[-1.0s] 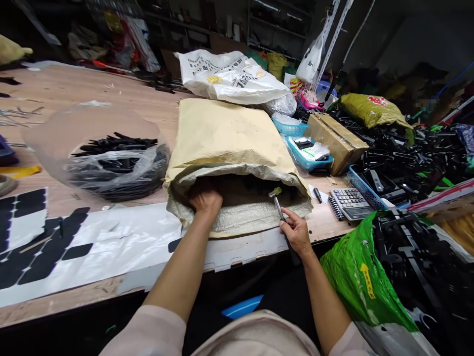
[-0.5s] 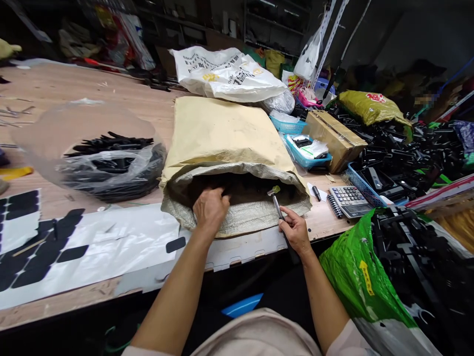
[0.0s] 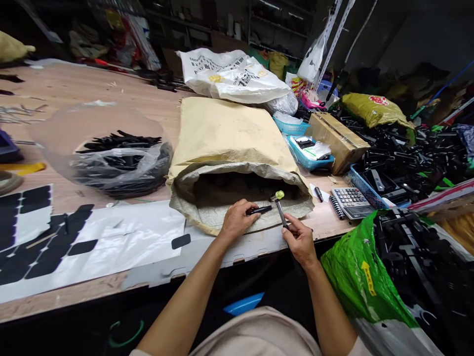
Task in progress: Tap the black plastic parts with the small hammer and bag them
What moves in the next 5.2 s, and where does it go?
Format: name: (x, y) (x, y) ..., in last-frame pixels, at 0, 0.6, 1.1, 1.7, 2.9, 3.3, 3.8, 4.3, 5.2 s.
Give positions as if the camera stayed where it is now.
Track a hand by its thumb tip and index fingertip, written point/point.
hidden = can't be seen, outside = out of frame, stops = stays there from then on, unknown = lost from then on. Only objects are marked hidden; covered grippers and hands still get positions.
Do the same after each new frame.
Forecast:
small hammer with yellow tip: (284, 222) (276, 227) (277, 219) (282, 217) (282, 219) (279, 224) (275, 227) (278, 219) (282, 219)
black plastic part: (258, 210) (254, 210) (257, 210) (255, 287) hidden hidden hidden hidden hidden
left hand: (258, 214)/(258, 209) (257, 214)/(260, 209) (258, 214)/(259, 209) (253, 289)/(258, 289) (255, 213)/(256, 207) (255, 214)/(256, 209) (255, 214)/(258, 210) (256, 214)/(257, 211) (237, 276)/(238, 273)
right hand: (284, 228)/(281, 213) (277, 235)/(274, 218) (277, 225)/(275, 211) (281, 222)/(280, 208) (281, 223)/(279, 208) (280, 233)/(277, 216) (277, 237)/(273, 219) (278, 224)/(275, 210) (280, 222)/(278, 210)

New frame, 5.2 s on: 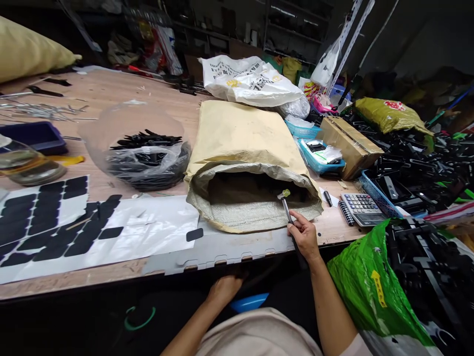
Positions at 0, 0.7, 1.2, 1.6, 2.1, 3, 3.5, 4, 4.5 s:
small hammer with yellow tip: (290, 221) (289, 219) (289, 219) (289, 221) (282, 231) (289, 219) stops
black plastic part: hidden hidden (252, 202) (263, 213) (260, 212) (265, 215) (248, 279) hidden hidden
left hand: (243, 274)/(244, 271) (249, 174)/(244, 183) (248, 207)/(248, 196) (261, 217)/(264, 211) (261, 216)/(264, 211) (262, 219)/(264, 214) (249, 281)/(252, 277) (258, 206)/(256, 204) (239, 179)/(233, 175)
right hand: (289, 224)/(287, 211) (288, 223)/(286, 211) (289, 224)/(286, 211) (289, 228)/(287, 212) (285, 241)/(281, 223) (288, 223)/(287, 210) (287, 226)/(286, 211) stops

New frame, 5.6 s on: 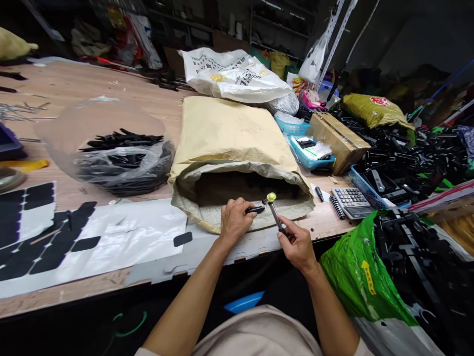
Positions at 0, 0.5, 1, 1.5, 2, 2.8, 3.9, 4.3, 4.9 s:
black plastic part: (254, 210) (252, 209) (254, 209) (244, 281) hidden hidden hidden hidden hidden
black plastic part: hidden hidden hidden hidden hidden (255, 210) (255, 209) (268, 266) hidden
left hand: (254, 212)/(255, 209) (254, 212)/(255, 211) (254, 212)/(255, 210) (238, 285)/(243, 283) (256, 191)/(249, 190) (258, 213)/(258, 209) (258, 213)/(259, 209) (267, 266)/(271, 267) (269, 279)/(273, 271)
right hand: (280, 234)/(277, 216) (273, 237)/(269, 219) (281, 221)/(279, 207) (280, 224)/(279, 209) (280, 225)/(277, 210) (281, 225)/(279, 211) (276, 234)/(272, 217) (282, 221)/(280, 207) (281, 224)/(278, 209)

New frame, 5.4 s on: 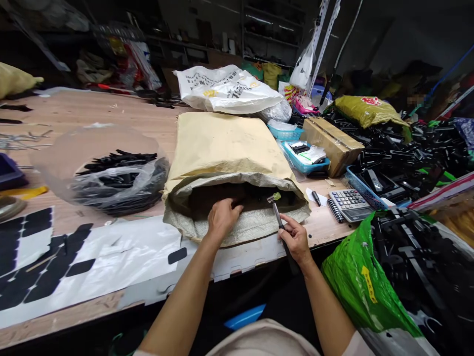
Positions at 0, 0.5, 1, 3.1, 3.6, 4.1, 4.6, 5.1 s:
small hammer with yellow tip: (281, 225) (278, 232) (274, 233) (281, 223) stops
left hand: (242, 205)/(239, 204) (255, 218)/(256, 212) (256, 219)/(257, 213) unknown
right hand: (280, 230)/(277, 215) (278, 241)/(276, 223) (275, 244)/(271, 224) (280, 228)/(278, 214) stops

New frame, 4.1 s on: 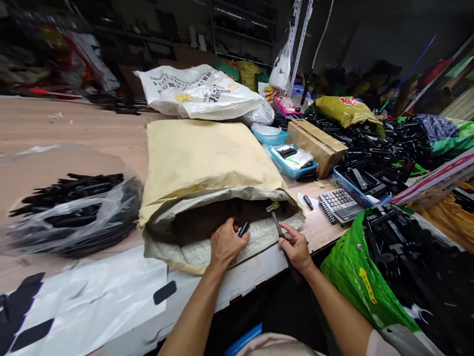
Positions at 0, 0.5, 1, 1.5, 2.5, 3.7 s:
small hammer with yellow tip: (281, 234) (281, 234) (279, 236) (276, 234) (278, 235) (268, 230)
right hand: (280, 239)/(277, 224) (280, 239)/(278, 224) (279, 240)/(276, 225) (276, 241)/(273, 226) (278, 242)/(275, 226) (270, 239)/(265, 224)

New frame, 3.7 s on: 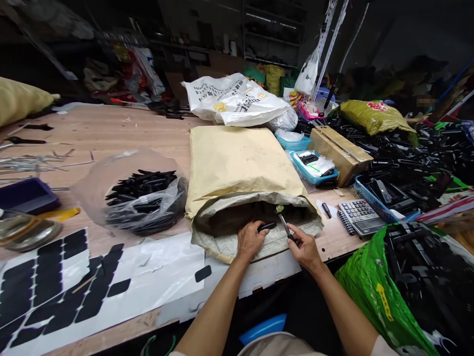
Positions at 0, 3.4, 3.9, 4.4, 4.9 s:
small hammer with yellow tip: (288, 232) (297, 232) stops
left hand: (266, 229)/(266, 226) (253, 220)/(253, 220) (268, 232)/(268, 222) unknown
right hand: (290, 241)/(286, 226) (295, 231)/(292, 221) stops

